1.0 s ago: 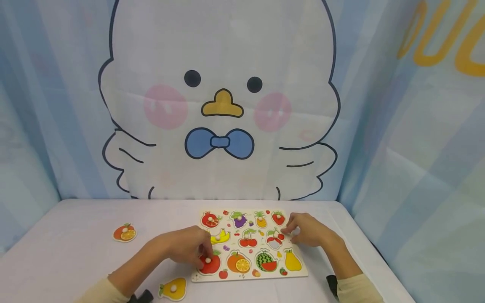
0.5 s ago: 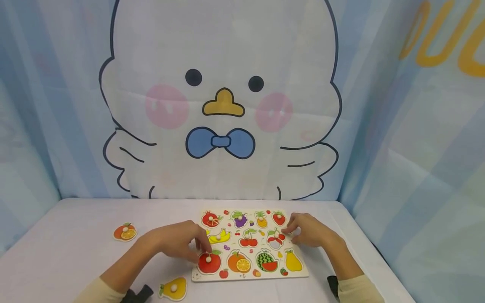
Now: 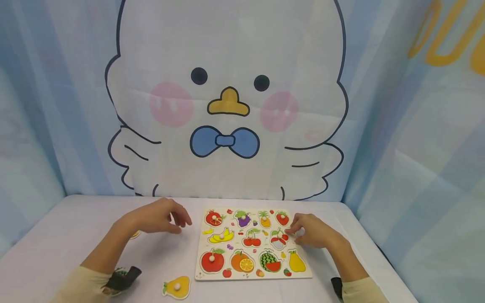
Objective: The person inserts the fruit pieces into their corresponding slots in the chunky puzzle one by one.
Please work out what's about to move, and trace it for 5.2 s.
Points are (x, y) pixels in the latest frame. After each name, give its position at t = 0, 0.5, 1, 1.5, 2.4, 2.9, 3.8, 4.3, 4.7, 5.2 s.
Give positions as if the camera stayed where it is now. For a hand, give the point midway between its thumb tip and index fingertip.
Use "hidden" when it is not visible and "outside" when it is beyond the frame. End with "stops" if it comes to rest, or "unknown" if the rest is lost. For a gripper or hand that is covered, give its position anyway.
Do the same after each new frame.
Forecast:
orange fruit puzzle piece: (135, 235) (135, 235) (129, 231) (129, 231) (146, 219) (158, 219) (200, 226) (222, 239) (231, 250) (241, 261)
left hand: (189, 228) (152, 222) (135, 228) (133, 229) (152, 217) (164, 217) (205, 224) (225, 235) (235, 246) (244, 256)

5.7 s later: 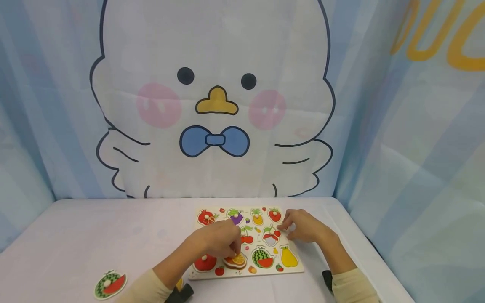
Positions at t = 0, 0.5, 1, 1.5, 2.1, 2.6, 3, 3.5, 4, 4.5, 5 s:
left hand: (238, 255) (240, 257) (239, 258) (240, 258) (233, 245) (206, 248) (178, 258) (142, 273) (123, 278) (113, 281) (113, 280)

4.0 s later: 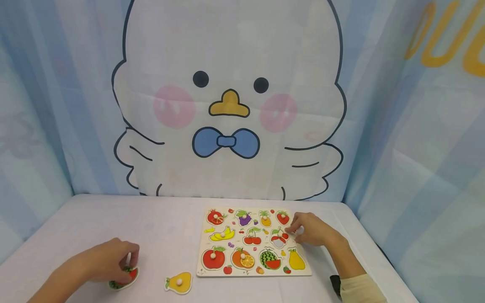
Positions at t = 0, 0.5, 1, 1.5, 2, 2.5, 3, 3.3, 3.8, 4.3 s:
watermelon puzzle piece: (124, 277) (124, 278) (124, 277) (121, 276) (135, 267) (160, 258) (185, 253) (203, 253) (224, 255) (248, 258)
left hand: (136, 271) (126, 273) (127, 273) (127, 269) (140, 261) (164, 255) (192, 251) (208, 249) (228, 250) (251, 251)

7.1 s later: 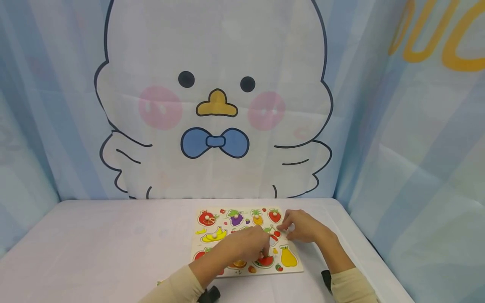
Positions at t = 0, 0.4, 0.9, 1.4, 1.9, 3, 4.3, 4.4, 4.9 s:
left hand: (266, 257) (265, 256) (250, 258) (218, 262) (197, 270) (175, 283) (175, 281) stops

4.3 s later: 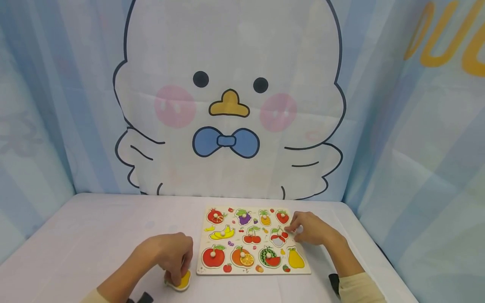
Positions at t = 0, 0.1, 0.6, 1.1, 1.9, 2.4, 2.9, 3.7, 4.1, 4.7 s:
yellow pear puzzle piece: (180, 279) (180, 279) (181, 277) (184, 274) (203, 264) (225, 258) (247, 257) (271, 258) (283, 260) (294, 260)
left hand: (185, 276) (185, 276) (185, 273) (187, 269) (209, 259) (231, 255) (252, 252) (277, 253) (287, 255) (296, 256)

